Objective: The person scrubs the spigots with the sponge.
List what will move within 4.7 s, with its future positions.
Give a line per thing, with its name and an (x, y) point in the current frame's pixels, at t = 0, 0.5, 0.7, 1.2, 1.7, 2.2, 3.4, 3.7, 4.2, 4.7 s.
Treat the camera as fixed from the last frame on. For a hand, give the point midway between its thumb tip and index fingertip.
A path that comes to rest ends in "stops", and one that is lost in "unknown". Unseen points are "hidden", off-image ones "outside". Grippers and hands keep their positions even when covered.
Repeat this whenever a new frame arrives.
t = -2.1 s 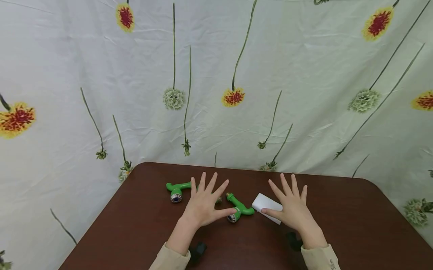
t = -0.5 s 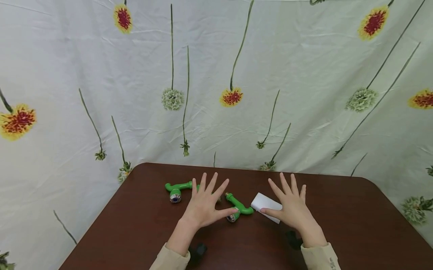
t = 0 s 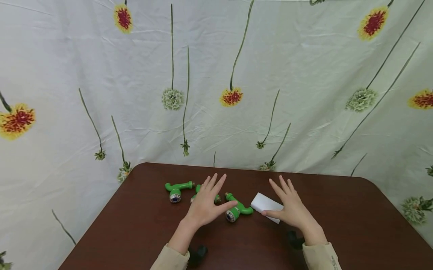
green spigot with chrome cap: (239, 207) (239, 207) (239, 207) (239, 207) (239, 207) (238, 206) (234, 191) (236, 182) (236, 169) (240, 174)
white sponge: (267, 207) (267, 207) (267, 207) (267, 207) (267, 207) (267, 206) (267, 191) (266, 186) (268, 174) (266, 174)
left hand: (222, 187) (219, 187) (221, 191) (225, 203) (226, 209) (225, 211) (217, 194) (217, 186) (216, 175) (222, 179)
right hand: (257, 195) (258, 199) (259, 201) (260, 205) (261, 208) (262, 208) (263, 194) (263, 188) (265, 177) (263, 178)

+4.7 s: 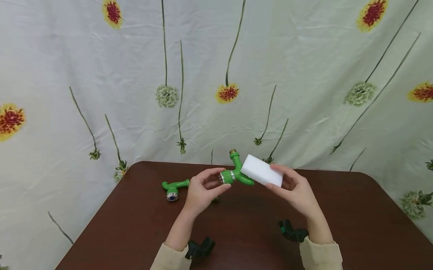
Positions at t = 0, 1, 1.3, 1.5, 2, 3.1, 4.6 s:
green spigot with chrome cap: (236, 172) (239, 180) (233, 183) (233, 182) (230, 184) (236, 178) (238, 174)
white sponge: (262, 172) (254, 171) (250, 174) (252, 173) (249, 177) (258, 172) (266, 169)
right hand: (260, 176) (250, 178) (248, 182) (249, 181) (249, 184) (255, 179) (262, 177)

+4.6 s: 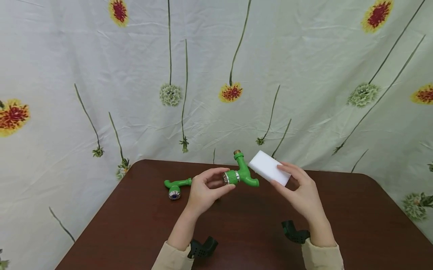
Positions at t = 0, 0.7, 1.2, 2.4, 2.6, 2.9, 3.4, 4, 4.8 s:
green spigot with chrome cap: (242, 173) (240, 172) (238, 173) (241, 179) (241, 184) (242, 182) (246, 187) stops
white sponge: (269, 169) (269, 175) (265, 175) (268, 165) (260, 172) (264, 168) stops
left hand: (222, 178) (221, 177) (221, 180) (230, 185) (230, 186) (231, 186) (233, 190) (233, 191) (229, 187)

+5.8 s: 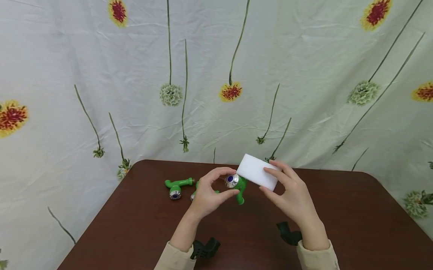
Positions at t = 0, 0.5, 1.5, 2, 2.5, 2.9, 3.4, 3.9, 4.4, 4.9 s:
green spigot with chrome cap: (238, 185) (238, 185) (238, 188) (236, 187) (235, 183) (234, 183) (234, 183) (230, 194) (233, 182) (233, 182)
white sponge: (258, 173) (258, 172) (256, 176) (258, 173) (258, 176) (258, 173) (260, 170) (250, 177) (257, 172) (257, 172)

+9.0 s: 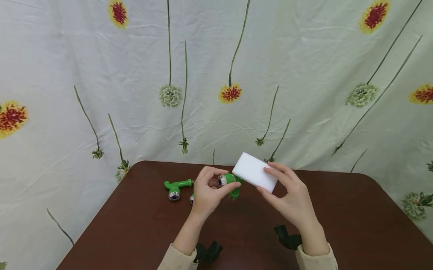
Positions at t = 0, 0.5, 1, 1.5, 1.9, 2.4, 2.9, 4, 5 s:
green spigot with chrome cap: (231, 181) (233, 182) (235, 182) (239, 181) (243, 189) (237, 178) (239, 172) (233, 176) (229, 177)
white sponge: (255, 173) (253, 173) (252, 173) (252, 172) (249, 175) (254, 171) (263, 168) (254, 172) (256, 174)
left hand: (226, 179) (224, 181) (224, 180) (225, 180) (227, 183) (223, 178) (219, 175) (219, 172) (223, 177)

